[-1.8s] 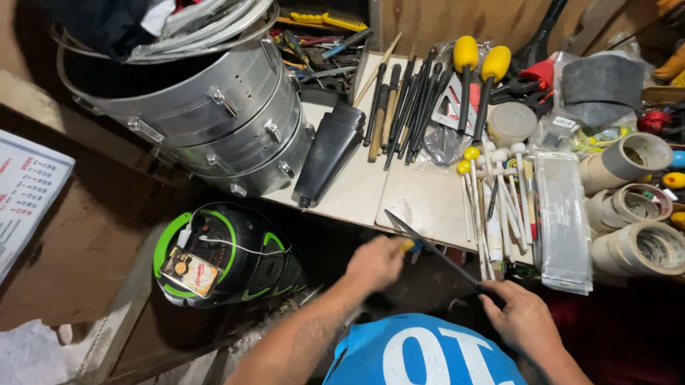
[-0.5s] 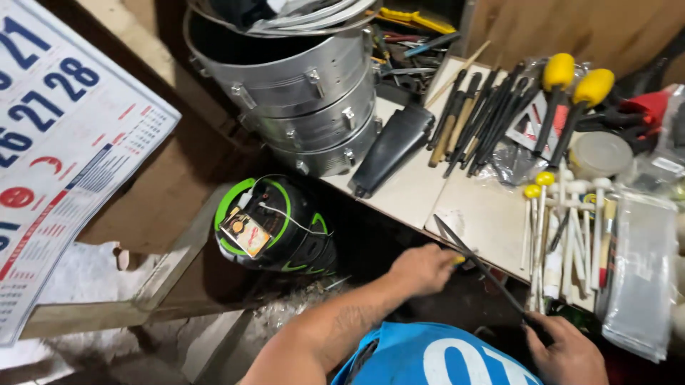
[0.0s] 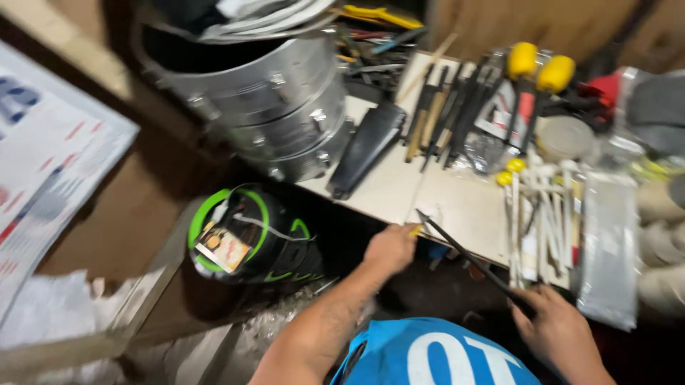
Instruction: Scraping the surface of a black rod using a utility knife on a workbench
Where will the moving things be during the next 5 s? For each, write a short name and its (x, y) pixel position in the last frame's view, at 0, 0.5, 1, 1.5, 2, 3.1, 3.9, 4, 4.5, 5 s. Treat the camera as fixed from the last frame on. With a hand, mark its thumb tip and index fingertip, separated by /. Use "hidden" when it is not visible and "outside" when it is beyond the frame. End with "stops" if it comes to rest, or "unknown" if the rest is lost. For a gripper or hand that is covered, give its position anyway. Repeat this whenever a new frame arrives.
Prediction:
black rod: (471, 260) (484, 231) (486, 220) (483, 218) (474, 239) (462, 256) (468, 261) (466, 259) (462, 254) (459, 254)
yellow utility knife: (415, 230) (430, 232) (435, 228) (425, 227) (423, 241) (433, 248) (417, 227) (419, 224) (411, 214) (417, 226)
left hand: (413, 238)/(419, 226) (428, 241)/(429, 226) (433, 238)/(433, 221) (422, 238)/(420, 237) (419, 251)/(419, 233) (429, 256)/(418, 252) (419, 236)/(403, 224) (429, 229)/(410, 225) (417, 217)/(416, 207) (424, 227)/(423, 217)
right hand: (513, 309)/(511, 288) (514, 246)/(525, 249) (520, 229)/(529, 233) (531, 236)/(530, 236) (520, 279)/(525, 280) (502, 325)/(491, 303) (505, 326)/(499, 315) (501, 319)/(498, 312) (492, 305)/(489, 290) (491, 307)/(491, 300)

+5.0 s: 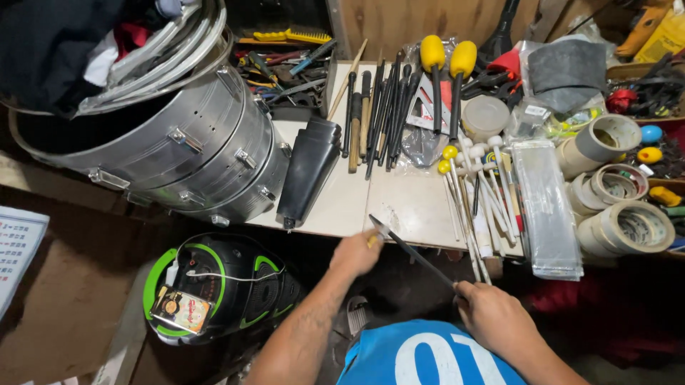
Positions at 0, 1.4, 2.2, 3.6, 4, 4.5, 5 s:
yellow utility knife: (375, 238) (369, 239) (371, 231) (397, 253) (387, 244) (383, 244) (375, 239)
left hand: (381, 239)/(379, 228) (375, 240)/(372, 228) (375, 233)/(377, 222) (402, 255)/(402, 239) (392, 250)/(395, 234) (387, 247)/(388, 234) (381, 240)/(383, 226)

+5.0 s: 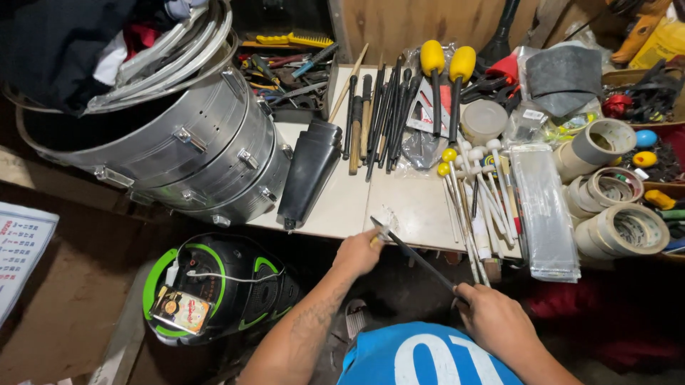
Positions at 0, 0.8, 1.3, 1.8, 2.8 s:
left hand: (381, 240)/(383, 227) (374, 237)/(373, 224) (383, 252)/(387, 241) (375, 238)/(376, 225) (379, 241)/(381, 227)

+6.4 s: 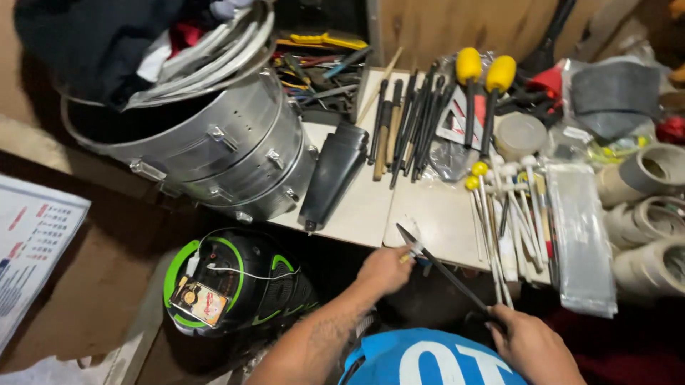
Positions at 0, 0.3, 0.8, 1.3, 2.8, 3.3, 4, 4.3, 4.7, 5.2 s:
black rod: (447, 274) (459, 269) (460, 268) (460, 265) (461, 262) (461, 264) (460, 276) (455, 260) stops
yellow utility knife: (407, 257) (414, 222) (420, 229) (431, 242) (416, 215) (416, 213) (411, 232) (415, 231) (414, 217) (423, 227)
left hand: (410, 254)/(411, 240) (416, 231)/(419, 219) (423, 232)/(429, 222) (431, 245)/(435, 231) (420, 223)/(421, 211) (418, 219)/(422, 206) (415, 236)/(414, 219) (421, 234)/(425, 221) (418, 221)/(417, 217) (423, 234)/(427, 224)
right hand: (491, 325)/(489, 309) (494, 329)/(496, 316) (495, 333)/(492, 317) (493, 323)/(494, 313) (499, 315)/(497, 311) (501, 315)/(496, 314) (500, 321)/(499, 327) (491, 309)/(489, 317) stops

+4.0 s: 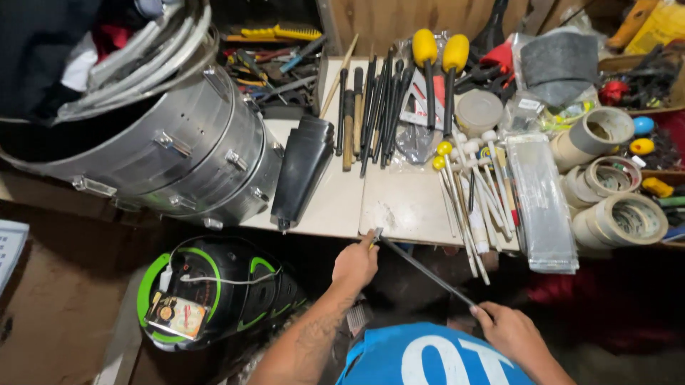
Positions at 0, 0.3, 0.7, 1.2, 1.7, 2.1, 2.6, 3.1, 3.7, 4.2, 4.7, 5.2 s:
black rod: (428, 274) (420, 259) (421, 259) (420, 257) (421, 262) (420, 258) (419, 257) (417, 258) (423, 261) stops
yellow utility knife: (372, 243) (376, 241) (372, 228) (383, 236) (370, 237) (397, 254) (383, 240) (378, 237) (372, 226) (378, 228) (376, 226) (376, 232)
left hand: (377, 246)/(373, 229) (383, 243)/(383, 228) (376, 231)/(375, 226) (385, 243)/(385, 231) (376, 242)/(374, 228) (396, 254)/(395, 238) (385, 241)/(387, 231) (382, 242)/(383, 225) (376, 233)/(376, 220) (383, 237)/(381, 227) (381, 233)/(380, 218) (379, 239)/(380, 223)
right hand: (474, 307)/(475, 312) (463, 298)/(464, 305) (461, 298)/(461, 305) (462, 297)/(461, 303) (464, 300)/(466, 304) (461, 298)/(462, 302) (461, 297)/(462, 301) (459, 293)/(458, 306) (462, 300)/(463, 297) (463, 298)/(460, 303) stops

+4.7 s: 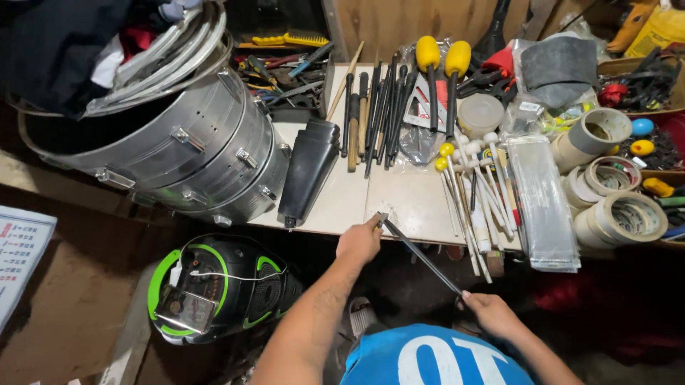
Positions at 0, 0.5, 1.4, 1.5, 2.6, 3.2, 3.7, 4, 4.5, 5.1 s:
yellow utility knife: (378, 225) (378, 230) (373, 224) (390, 244) (414, 267) (400, 250) (388, 241) (391, 243) (406, 252) (411, 260)
left hand: (383, 231)/(381, 217) (380, 236)/(382, 221) (376, 229)/(377, 216) (395, 252)/(396, 239) (415, 269)/(422, 252) (401, 256)/(404, 239) (390, 250)/(395, 237) (397, 250)/(399, 233) (406, 258)/(409, 242) (407, 262)/(409, 245)
right hand: (463, 292)/(460, 311) (464, 296)/(462, 306) (461, 296)/(466, 293) (460, 295)/(466, 293) (458, 297)/(461, 295) (464, 297)/(468, 282) (464, 298)/(467, 282) (468, 291)/(464, 293) (470, 288)/(468, 297) (469, 286)/(461, 297)

